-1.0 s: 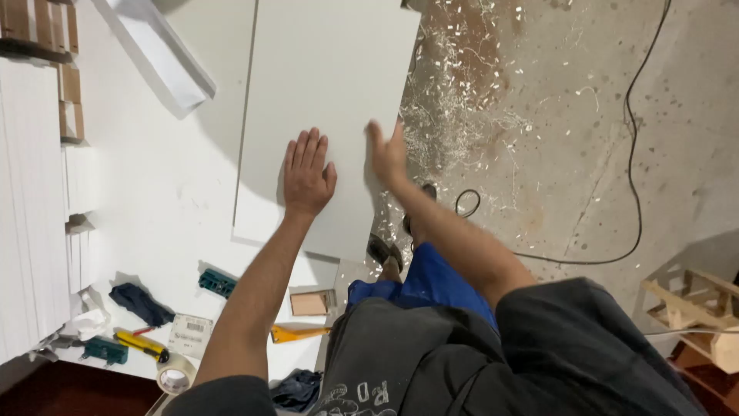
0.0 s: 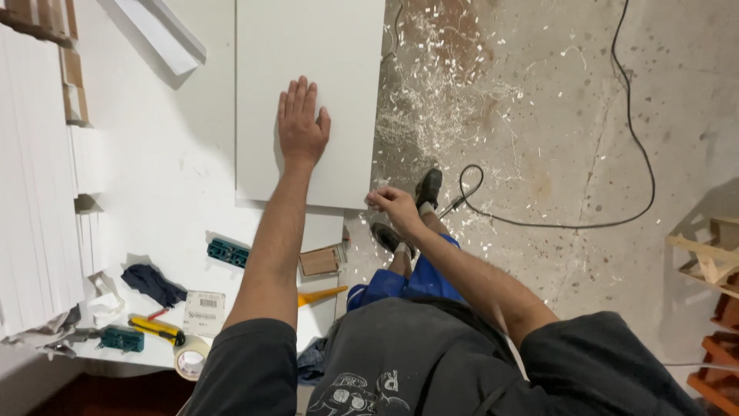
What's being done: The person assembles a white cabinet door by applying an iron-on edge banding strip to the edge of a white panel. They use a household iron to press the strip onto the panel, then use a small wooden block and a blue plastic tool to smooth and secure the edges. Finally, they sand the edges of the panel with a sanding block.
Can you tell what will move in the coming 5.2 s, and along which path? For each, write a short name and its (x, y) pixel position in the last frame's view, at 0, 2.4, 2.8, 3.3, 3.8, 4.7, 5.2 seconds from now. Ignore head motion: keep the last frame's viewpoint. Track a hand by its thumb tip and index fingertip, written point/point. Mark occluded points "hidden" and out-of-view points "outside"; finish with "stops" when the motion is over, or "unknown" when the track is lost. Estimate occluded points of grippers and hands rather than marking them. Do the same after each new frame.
white edge-banded panel: (309, 87) (71, 122) outside outside outside stops
left hand: (323, 108)/(314, 83) (156, 281)/(166, 278) outside outside outside outside outside
right hand: (369, 195)/(368, 199) outside outside outside outside outside outside

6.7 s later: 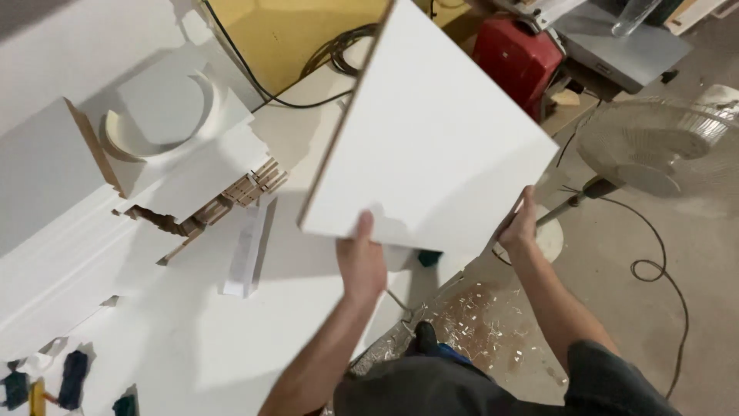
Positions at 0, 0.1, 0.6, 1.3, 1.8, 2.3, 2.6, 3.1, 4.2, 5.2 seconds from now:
white panel with raw chipboard edge: (421, 144) (427, 185) (327, 299) (216, 361) (202, 336) (228, 313) (232, 318) (237, 323) (176, 369) (186, 362)
left hand: (366, 208)/(356, 203) (388, 268)/(373, 264) outside/(189, 401) outside outside outside outside outside (157, 394)/(141, 386) (143, 379)/(136, 375)
right hand: (524, 183)/(510, 191) (504, 194)/(489, 204) (439, 252)/(435, 260) (251, 266)/(279, 255) (244, 265)/(268, 260) (300, 248)/(302, 234) (295, 257)/(295, 237) (312, 271)/(314, 242) (168, 281)/(164, 279) (187, 137)/(194, 138)

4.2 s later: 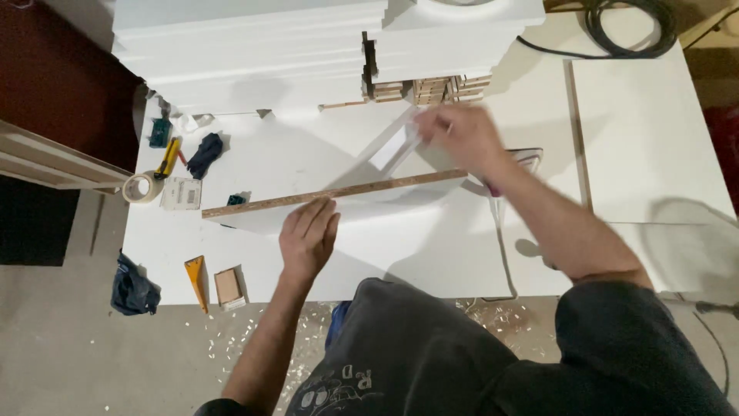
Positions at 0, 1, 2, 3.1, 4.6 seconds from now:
white panel with raw chipboard edge: (346, 206) (341, 205) (331, 208) (336, 204) (340, 206)
white edge banding strip: hidden outside (337, 194) (327, 181) (336, 185)
left hand: (341, 216)/(336, 202) (323, 196)/(320, 189) (313, 209)/(313, 186) (270, 180)/(282, 173) (206, 202)/(206, 202)
right hand: (417, 129)/(412, 125) (463, 2)/(466, 6) (366, 190)/(366, 184) (460, 159)/(461, 153) (468, 160)/(467, 157)

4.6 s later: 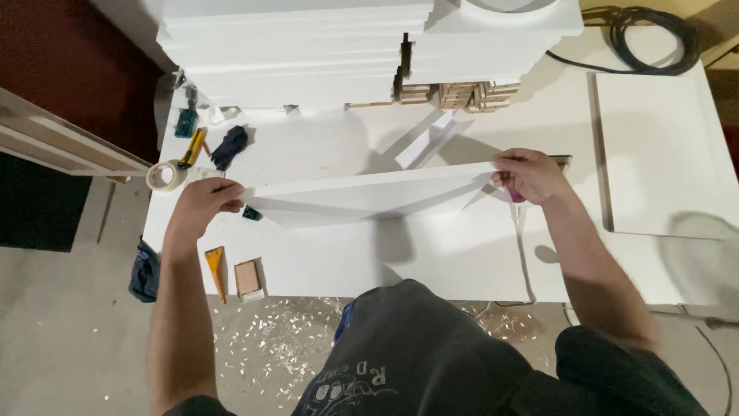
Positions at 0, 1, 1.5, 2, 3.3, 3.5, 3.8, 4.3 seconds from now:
white panel with raw chipboard edge: (369, 200) (404, 185) (392, 184) (360, 195) (368, 193) (367, 186) (368, 189) (365, 194)
white edge banding strip: (367, 179) (403, 175) (391, 176) (361, 174) (367, 174) (364, 171) (365, 173) (361, 177)
folded printed paper sheet: (426, 140) (418, 142) (435, 130) (387, 166) (426, 166) (422, 164) (419, 167) (424, 172)
purple and white clothes iron: (533, 179) (533, 179) (533, 179) (533, 179) (531, 170) (530, 169) (547, 153) (542, 149)
left hand: (241, 188)/(239, 188) (424, 181)/(414, 173) (419, 121)/(429, 124) (371, 154)/(376, 157) (422, 170)/(424, 166) (421, 168)/(422, 166) (424, 165)/(424, 163) (430, 172)/(429, 173)
right hand: (497, 162)/(495, 159) (482, 163)/(481, 161) (485, 162)/(483, 161) (484, 153)/(484, 150) (512, 211)/(526, 204) (516, 191)/(529, 187) (548, 156)/(564, 158) (525, 128)/(552, 129)

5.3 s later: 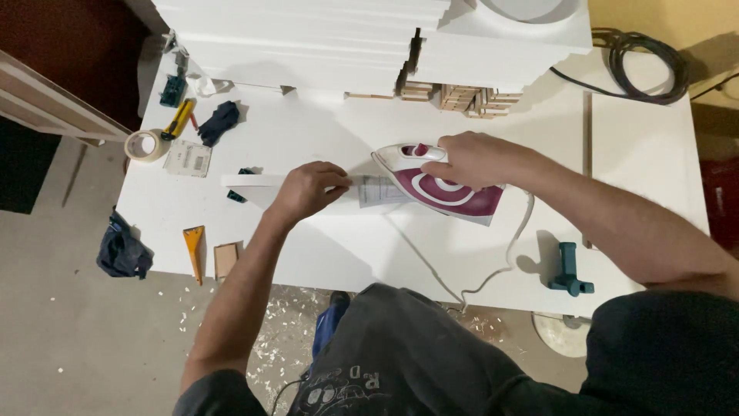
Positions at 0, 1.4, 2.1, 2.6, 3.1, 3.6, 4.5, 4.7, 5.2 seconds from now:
white panel with raw chipboard edge: (352, 194) (348, 198) (346, 197) (366, 199) (364, 199) (350, 194) (356, 200) (356, 198) (350, 197)
white edge banding strip: (350, 180) (347, 182) (346, 181) (365, 178) (361, 179) (350, 180) (357, 185) (358, 183) (351, 183)
folded printed paper sheet: (398, 192) (398, 192) (398, 192) (398, 192) (398, 192) (398, 192) (396, 190) (397, 188) (374, 189)
purple and white clothes iron: (445, 181) (445, 183) (429, 180) (522, 179) (508, 182) (426, 180) (481, 185) (481, 185) (444, 184)
left hand: (344, 189)/(348, 185) (337, 189)/(343, 186) (337, 189)/(342, 185) (337, 184)/(343, 181) (336, 185)/(340, 183) (338, 188)/(342, 183) (367, 193)/(374, 172) (369, 191)/(374, 188) (340, 190)/(342, 188)
right hand: (429, 164)/(453, 167) (429, 164)/(452, 165) (408, 165)/(439, 161) (512, 161)/(535, 160) (498, 162)/(516, 161) (408, 164)/(435, 162) (471, 166)/(492, 168) (469, 166)/(490, 168) (429, 164)/(452, 166)

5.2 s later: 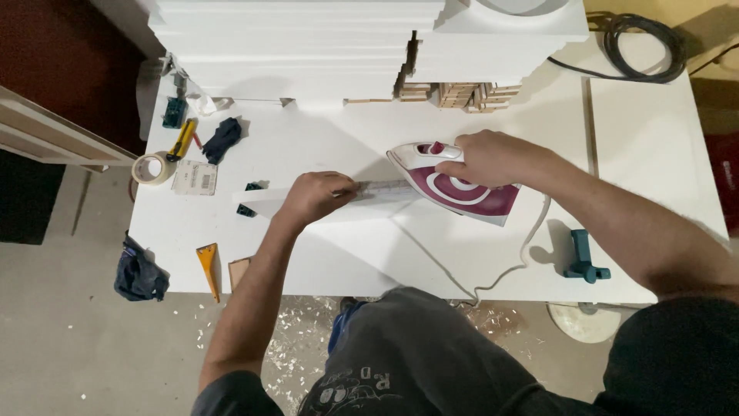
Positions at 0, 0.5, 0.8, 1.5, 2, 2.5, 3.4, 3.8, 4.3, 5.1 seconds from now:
white panel with raw chipboard edge: (364, 202) (352, 206) (350, 205) (353, 208) (348, 211) (357, 209) (361, 208) (362, 204) (356, 202) (355, 207)
white edge banding strip: (364, 188) (352, 190) (349, 191) (352, 192) (347, 195) (356, 192) (359, 191) (361, 188) (353, 189) (352, 196)
folded printed paper sheet: (387, 192) (324, 197) (282, 201) (233, 209) (233, 209) (233, 209) (233, 209) (275, 201) (236, 210) (259, 219)
purple and white clothes iron: (457, 181) (386, 186) (351, 190) (350, 188) (316, 194) (369, 188) (381, 187) (375, 186) (315, 194) (247, 199)
left hand: (353, 196)/(355, 194) (292, 200)/(297, 198) (269, 202)/(271, 198) (254, 203)/(254, 195) (254, 205)/(254, 196) (254, 204)/(254, 196) (257, 204)/(255, 193) (293, 212)/(280, 208) (244, 210)/(250, 218) (236, 221)/(248, 215)
right hand: (442, 163)/(464, 163) (371, 171)/(398, 171) (333, 172)/(363, 172) (329, 172)/(363, 170) (293, 179)/(328, 175) (346, 171)/(381, 172) (359, 172)/(395, 169) (357, 170)/(391, 171) (293, 178)/(330, 175) (218, 186)/(255, 179)

